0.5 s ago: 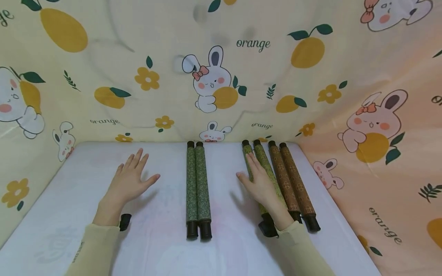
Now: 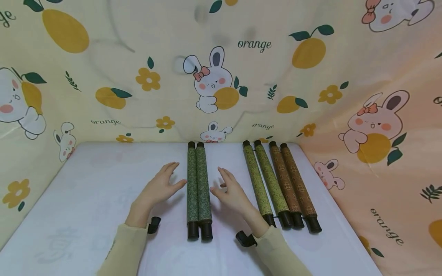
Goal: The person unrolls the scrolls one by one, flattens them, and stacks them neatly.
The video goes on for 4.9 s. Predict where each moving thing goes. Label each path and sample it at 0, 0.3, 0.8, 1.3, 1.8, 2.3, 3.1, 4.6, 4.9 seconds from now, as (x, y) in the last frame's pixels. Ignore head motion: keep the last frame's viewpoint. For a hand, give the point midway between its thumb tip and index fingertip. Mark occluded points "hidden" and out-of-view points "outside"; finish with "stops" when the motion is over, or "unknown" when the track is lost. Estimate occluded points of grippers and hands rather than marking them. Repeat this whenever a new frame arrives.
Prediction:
left hand: (186, 171) (194, 176) (200, 182) (197, 183) (195, 184) (193, 185) (189, 187) (173, 186) (172, 189)
right hand: (219, 176) (208, 184) (205, 189) (209, 188) (214, 187) (216, 189) (224, 186) (228, 190) (227, 192)

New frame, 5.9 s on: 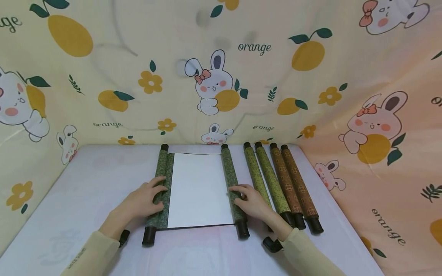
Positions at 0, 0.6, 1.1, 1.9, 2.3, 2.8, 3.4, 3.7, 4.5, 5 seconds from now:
dark green patterned scroll: (196, 190) (193, 191) (190, 191) (185, 191) (185, 191) (183, 191) (180, 192) (179, 191) (175, 192) (172, 193)
left hand: (168, 196) (167, 198) (160, 199) (151, 198) (149, 198) (144, 198) (136, 199) (133, 199) (122, 201) (117, 202)

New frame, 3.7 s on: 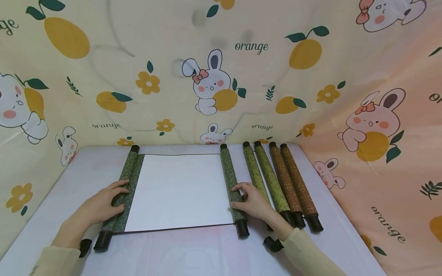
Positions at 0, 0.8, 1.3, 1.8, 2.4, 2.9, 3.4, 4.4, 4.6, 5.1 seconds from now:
dark green patterned scroll: (178, 192) (174, 192) (171, 193) stops
left hand: (132, 200) (121, 201) (116, 202) (112, 202) (105, 203) (103, 203) (101, 205) (106, 203) (114, 196) (154, 174)
right hand: (235, 197) (238, 195) (237, 197) (239, 197) (243, 195) (244, 197) (247, 194) (245, 197) (244, 197) (254, 188)

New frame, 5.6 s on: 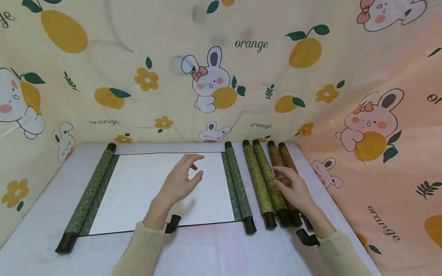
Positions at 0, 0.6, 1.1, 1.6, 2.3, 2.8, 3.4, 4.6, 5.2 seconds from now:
yellow-green patterned scroll: (264, 182) (264, 182) (264, 182) (263, 182) (262, 181) (265, 174) (243, 166) (197, 172) (197, 172)
left hand: (207, 165) (254, 177) (263, 175) (264, 177) (264, 180) (268, 175) (242, 171) (193, 177) (193, 173)
right hand: (276, 174) (281, 176) (278, 179) (273, 180) (270, 180) (274, 176) (250, 173) (209, 181) (208, 183)

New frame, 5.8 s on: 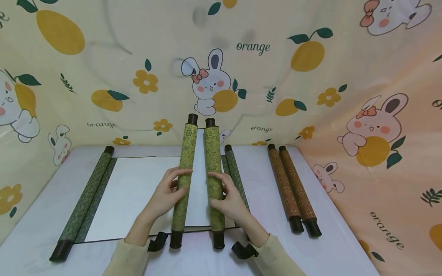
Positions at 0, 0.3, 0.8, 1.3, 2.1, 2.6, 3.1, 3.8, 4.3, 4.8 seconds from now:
yellow-green patterned scroll: (199, 179) (199, 181) (200, 179) (200, 182) (203, 180) (201, 184) (202, 185) (199, 186) (197, 187) (194, 189)
left hand: (195, 179) (195, 180) (189, 175) (186, 177) (188, 179) (183, 175) (177, 177) (173, 181) (167, 182) (161, 183)
right hand: (213, 186) (213, 185) (220, 183) (220, 180) (227, 177) (230, 179) (235, 179) (235, 177) (239, 177) (235, 178)

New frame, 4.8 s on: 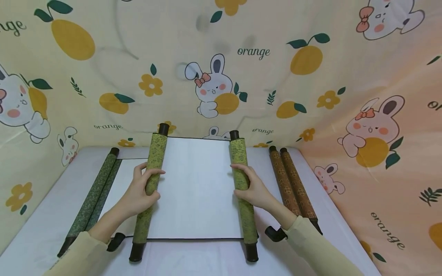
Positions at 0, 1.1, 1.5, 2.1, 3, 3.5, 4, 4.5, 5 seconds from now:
yellow-green patterned scroll: (196, 189) (194, 191) (194, 192) (193, 192) (193, 192) (191, 193) (191, 195) (186, 197) (183, 198)
left hand: (165, 182) (154, 180) (148, 180) (149, 180) (142, 181) (134, 180) (127, 182) (117, 185) (113, 188)
right hand: (237, 178) (245, 175) (252, 174) (252, 174) (253, 174) (260, 171) (264, 168) stops

